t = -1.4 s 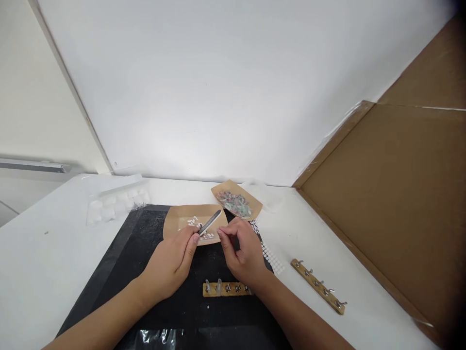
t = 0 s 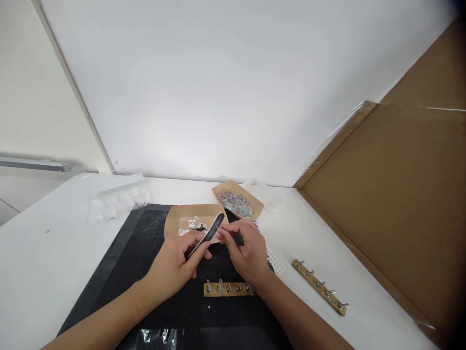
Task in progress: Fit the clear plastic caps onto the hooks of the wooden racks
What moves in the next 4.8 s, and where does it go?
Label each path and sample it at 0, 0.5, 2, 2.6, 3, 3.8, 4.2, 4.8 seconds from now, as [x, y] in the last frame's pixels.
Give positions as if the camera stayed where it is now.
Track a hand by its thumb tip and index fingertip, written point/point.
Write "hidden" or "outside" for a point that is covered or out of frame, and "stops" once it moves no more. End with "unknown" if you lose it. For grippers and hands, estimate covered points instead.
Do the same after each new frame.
black curved nail file: [207, 237] [207, 238] [208, 233] [210, 232] [185, 214] [187, 219] [194, 228] [190, 226]
clear plastic nail tip: [218, 229] [217, 229] [216, 229] [218, 228] [225, 222] [215, 232] [214, 233] [212, 242]
left hand: [209, 243]/[214, 240] [208, 244]/[211, 246] [203, 242]/[213, 228] [203, 243]/[211, 229] [187, 221]/[181, 223] [187, 222]/[192, 212] [192, 226]/[200, 221] [208, 242]/[217, 238]
right hand: [221, 229]/[222, 232] [221, 232]/[220, 230] [219, 231]/[218, 235] [222, 230]/[222, 234] [228, 223]/[228, 223] [219, 233]/[220, 234] [219, 235]/[223, 238] [215, 246]/[220, 253]

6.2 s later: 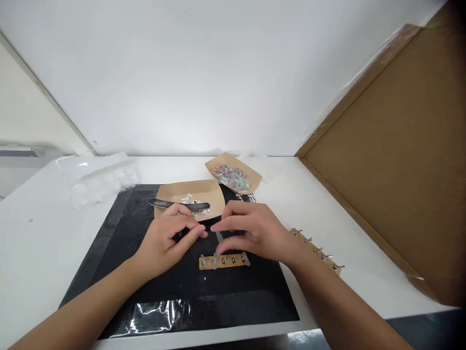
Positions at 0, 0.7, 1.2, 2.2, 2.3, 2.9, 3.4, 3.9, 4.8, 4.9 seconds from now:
clear plastic nail tip: [219, 236] [241, 258] [237, 258] [234, 259] [234, 259] [235, 258] [227, 261] [225, 261] [235, 259] [235, 259]
left hand: [201, 229]/[205, 234] [209, 253]/[212, 255] [208, 256]/[210, 261] [210, 260]/[208, 266] [210, 260]/[208, 266] [209, 261]/[207, 266] [210, 262]/[207, 266] [210, 262]/[206, 266] [210, 262]/[210, 262] [212, 267]/[210, 262]
right hand: [217, 255]/[214, 233] [238, 274]/[235, 251] [234, 269]/[231, 252] [232, 273]/[231, 255] [231, 273]/[231, 255] [231, 270]/[230, 253] [223, 276]/[221, 255] [223, 272]/[222, 255] [233, 268]/[232, 255] [233, 268]/[233, 255]

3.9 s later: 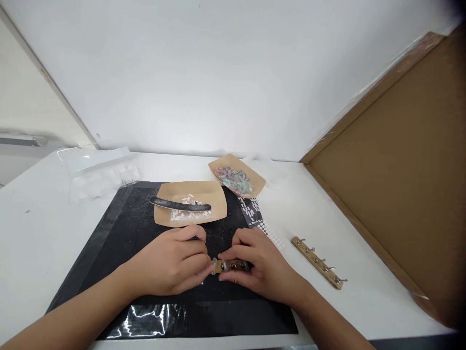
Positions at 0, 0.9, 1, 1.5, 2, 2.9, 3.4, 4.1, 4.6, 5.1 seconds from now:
clear plastic nail tip: [224, 265] [235, 265] [235, 265] [234, 265] [236, 265] [235, 237] [235, 224] stops
left hand: [209, 267]/[205, 270] [209, 267]/[209, 267] [211, 272]/[209, 267] [213, 275]/[204, 264] [213, 274]/[203, 263] [212, 274]/[202, 264] [212, 309]/[198, 267] [207, 316]/[202, 263] [206, 309]/[204, 261] [204, 293]/[203, 248]
right hand: [221, 278]/[221, 259] [233, 275]/[232, 260] [232, 274]/[233, 260] [233, 278]/[233, 262] [233, 278]/[232, 262] [250, 230]/[241, 219] [273, 208]/[266, 214] [260, 212]/[254, 210] [271, 206]/[264, 212] [286, 204]/[283, 187]

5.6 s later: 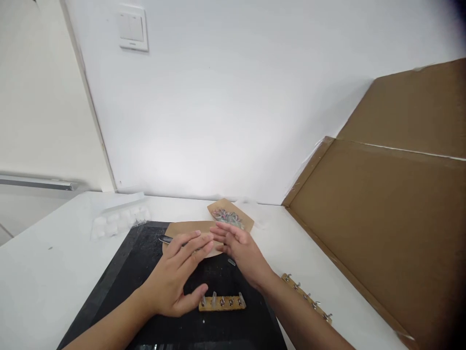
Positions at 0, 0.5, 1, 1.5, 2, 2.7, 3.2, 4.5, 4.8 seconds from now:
left hand: [201, 282]/[214, 246] [197, 254]/[196, 218] [188, 249]/[189, 224] [193, 254]/[194, 230] [193, 259]/[196, 233] [196, 262]/[199, 234] [195, 263]/[198, 243] [203, 264]/[203, 257] [203, 267]/[204, 257]
right hand: [223, 230]/[215, 225] [248, 203]/[211, 212] [248, 244]/[249, 246] [247, 252]/[245, 247] [251, 251]/[249, 246] [243, 247]/[243, 247] [240, 258]/[239, 249] [260, 225]/[262, 236] [243, 248]/[249, 249]

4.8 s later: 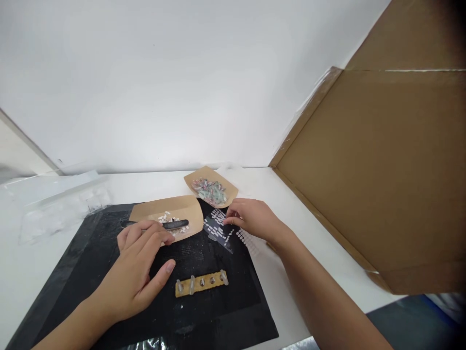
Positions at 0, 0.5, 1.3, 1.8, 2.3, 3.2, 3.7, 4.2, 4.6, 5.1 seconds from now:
left hand: [171, 258]/[173, 245] [172, 258]/[174, 245] [167, 258]/[173, 244] [169, 259]/[174, 245] [170, 261]/[174, 246] [172, 265]/[177, 248] [173, 265]/[177, 248] stops
right hand: [225, 220]/[231, 221] [225, 226]/[224, 223] [226, 226]/[223, 225] [225, 226]/[221, 225] [224, 229]/[223, 227] [237, 229]/[239, 224] [236, 230]/[239, 225] stops

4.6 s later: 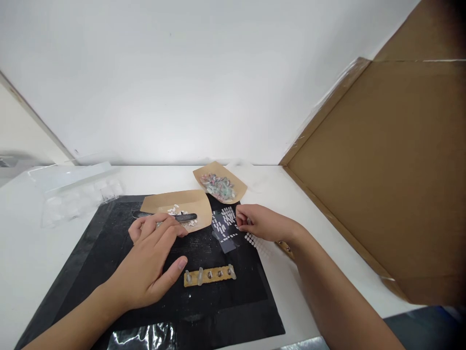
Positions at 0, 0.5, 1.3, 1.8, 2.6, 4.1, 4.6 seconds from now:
clear sheet of white adhesive tabs: [225, 224] [225, 224] [225, 219] [222, 220] [214, 215] stops
small white adhesive tab: hidden hidden hidden hidden [200, 256] [207, 256] [211, 276]
left hand: [184, 255]/[187, 239] [186, 258]/[187, 240] [185, 258]/[187, 240] [185, 256]/[187, 240] [197, 268]/[201, 259] [196, 260]/[203, 259] [202, 292]/[201, 277]
right hand: [245, 227]/[248, 224] [244, 227]/[247, 225] [242, 223]/[248, 221] [242, 221]/[248, 218] [204, 256]/[226, 244] [211, 261]/[225, 247] [222, 278]/[227, 257]

